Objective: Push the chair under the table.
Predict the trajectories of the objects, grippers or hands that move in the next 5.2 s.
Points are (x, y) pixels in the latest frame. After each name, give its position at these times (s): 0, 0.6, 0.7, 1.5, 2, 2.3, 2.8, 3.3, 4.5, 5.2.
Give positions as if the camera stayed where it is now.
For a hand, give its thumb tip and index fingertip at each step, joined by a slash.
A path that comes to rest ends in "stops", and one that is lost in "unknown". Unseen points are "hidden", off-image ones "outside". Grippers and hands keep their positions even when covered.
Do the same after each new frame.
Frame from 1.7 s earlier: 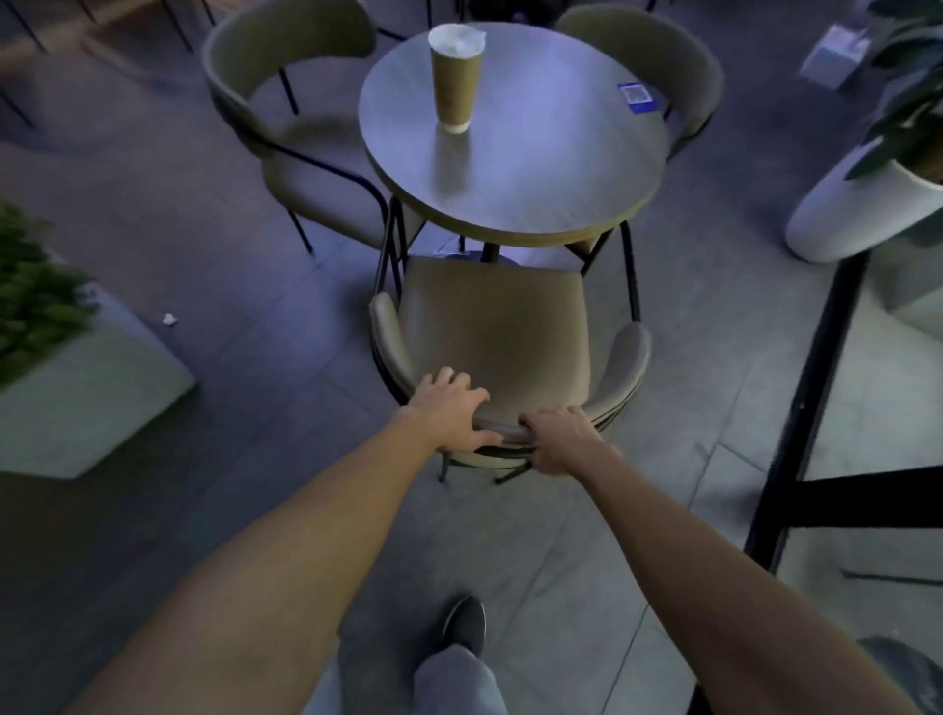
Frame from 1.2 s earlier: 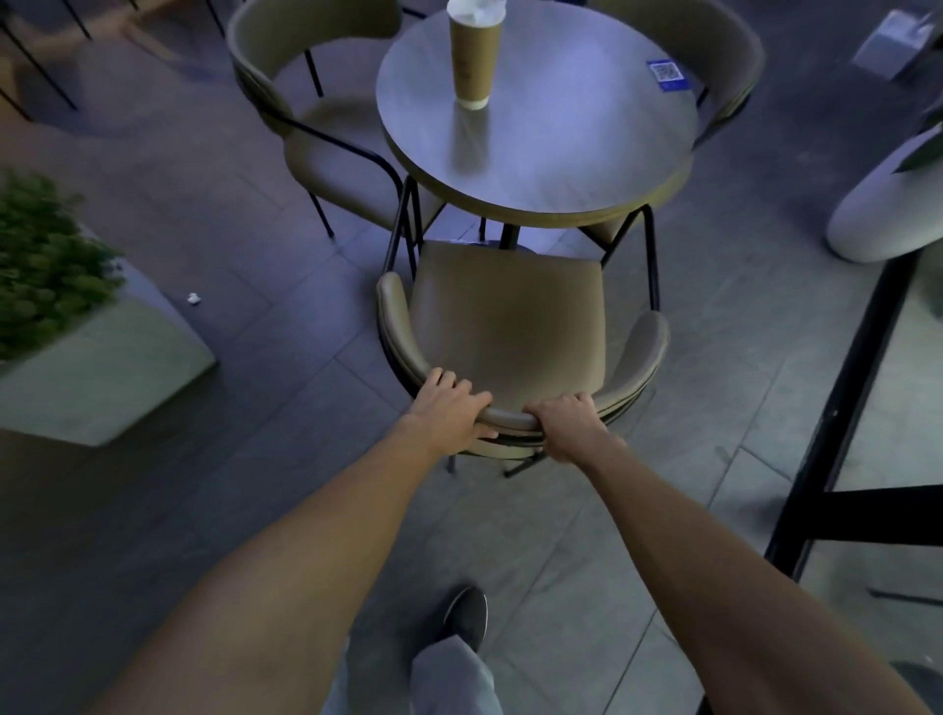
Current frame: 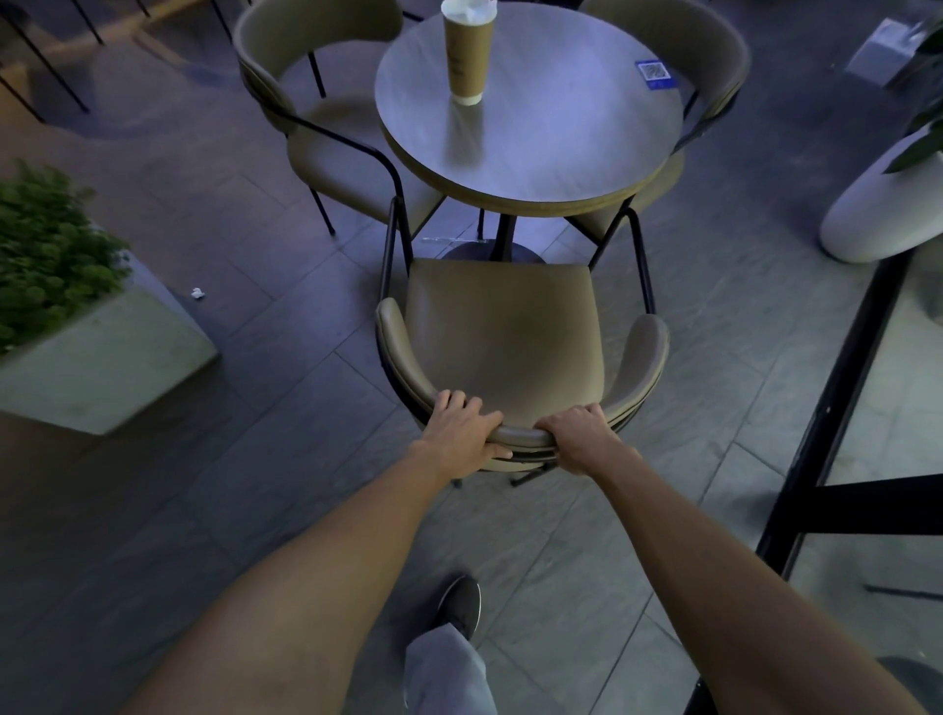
beige padded armchair with black frame: (508, 358) (511, 362) (511, 363) (577, 355) stops
beige padded armchair with black frame: (684, 84) (684, 84) (684, 84) (684, 84) (684, 84) (684, 84) (684, 84) (684, 84) (684, 84) (665, 74)
left hand: (509, 449)/(488, 429) (511, 455)/(490, 434) (513, 456)/(490, 433) (579, 371)/(555, 340) (773, 219)/(729, 208) (819, 115)/(770, 117) (809, 4)/(776, 8) outside (737, 6)/(724, 31) (738, 40)/(727, 54)
right hand: (557, 444)/(536, 435) (560, 448)/(539, 438) (561, 448)/(539, 437) (624, 365)/(616, 331) (798, 235)/(777, 204) (839, 139)/(813, 111) (836, 1)/outside outside outside/(704, 11) (717, 15)/(702, 31)

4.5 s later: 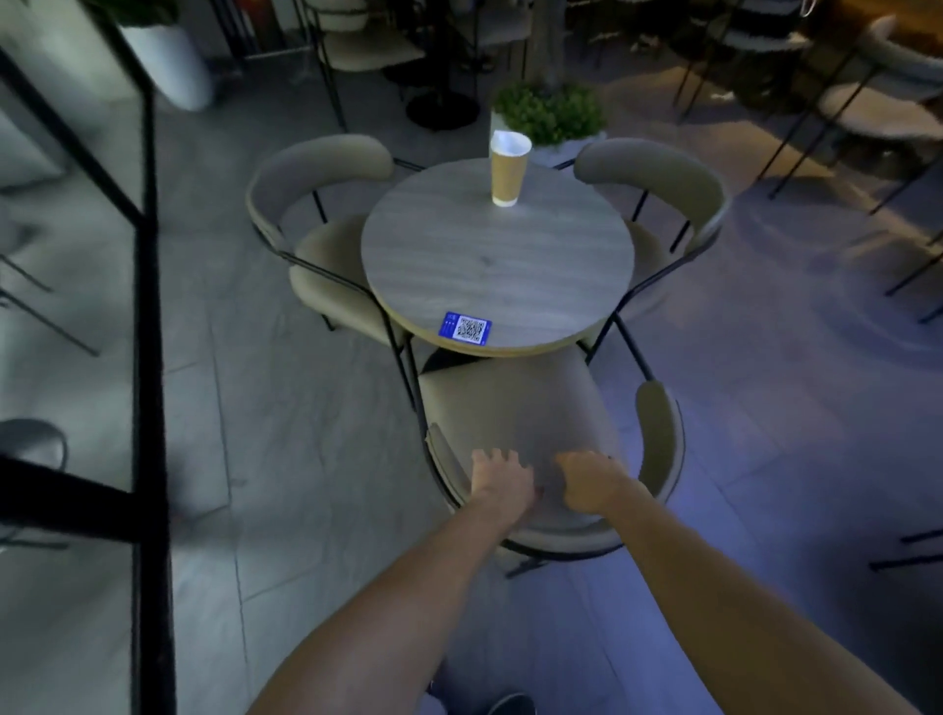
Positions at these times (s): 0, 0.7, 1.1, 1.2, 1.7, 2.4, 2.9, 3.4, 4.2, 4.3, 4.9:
beige padded armchair with black frame: (530, 432) (534, 450) (532, 452) (531, 457) (519, 470) (508, 481) (507, 488) stops
left hand: (535, 486)/(516, 470) (527, 543)/(516, 522) (515, 548)/(508, 530) (509, 553)/(501, 535) (487, 569)/(480, 551) (470, 587)/(465, 566) (463, 598)/(460, 576) (459, 605)/(457, 581) (501, 629)/(493, 602) (502, 628)/(493, 604) (515, 619)/(509, 591)
right hand: (572, 487)/(563, 467) (596, 557)/(586, 537) (595, 552)/(578, 539) (590, 559)/(571, 546) (571, 581)/(554, 568) (555, 603)/(541, 588) (550, 616)/(537, 599) (547, 623)/(535, 606) (553, 629)/(547, 612) (555, 629)/(547, 612) (539, 625)/(546, 598)

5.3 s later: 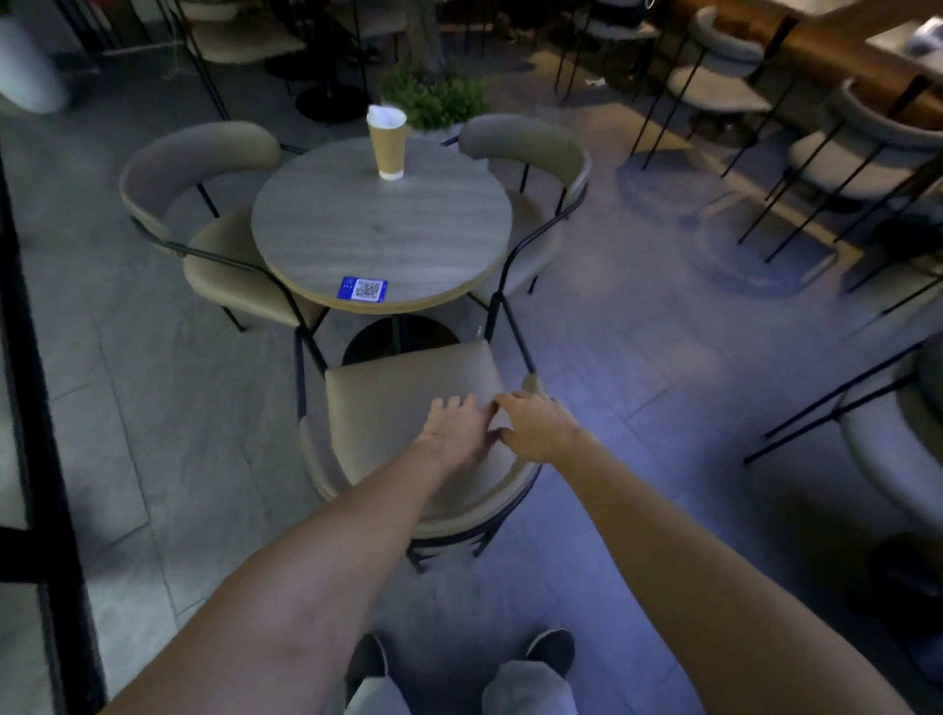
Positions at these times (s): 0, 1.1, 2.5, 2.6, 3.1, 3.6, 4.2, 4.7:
beige padded armchair with black frame: (526, 217) (526, 217) (526, 217) (526, 217) (526, 217) (513, 202) (519, 197) (524, 195)
left hand: (506, 425)/(498, 399) (690, 142)/(681, 112) (557, 96)/(537, 106) (557, 97)/(539, 110) (576, 120)/(566, 137) (583, 146)/(568, 149) (591, 142)/(577, 144) (595, 137)/(580, 142)
right hand: (506, 424)/(508, 400) (690, 155)/(682, 136) (555, 87)/(532, 91) (557, 93)/(536, 99) (556, 114)/(547, 128) (546, 123)/(543, 133) (553, 120)/(550, 131) (556, 120)/(554, 131)

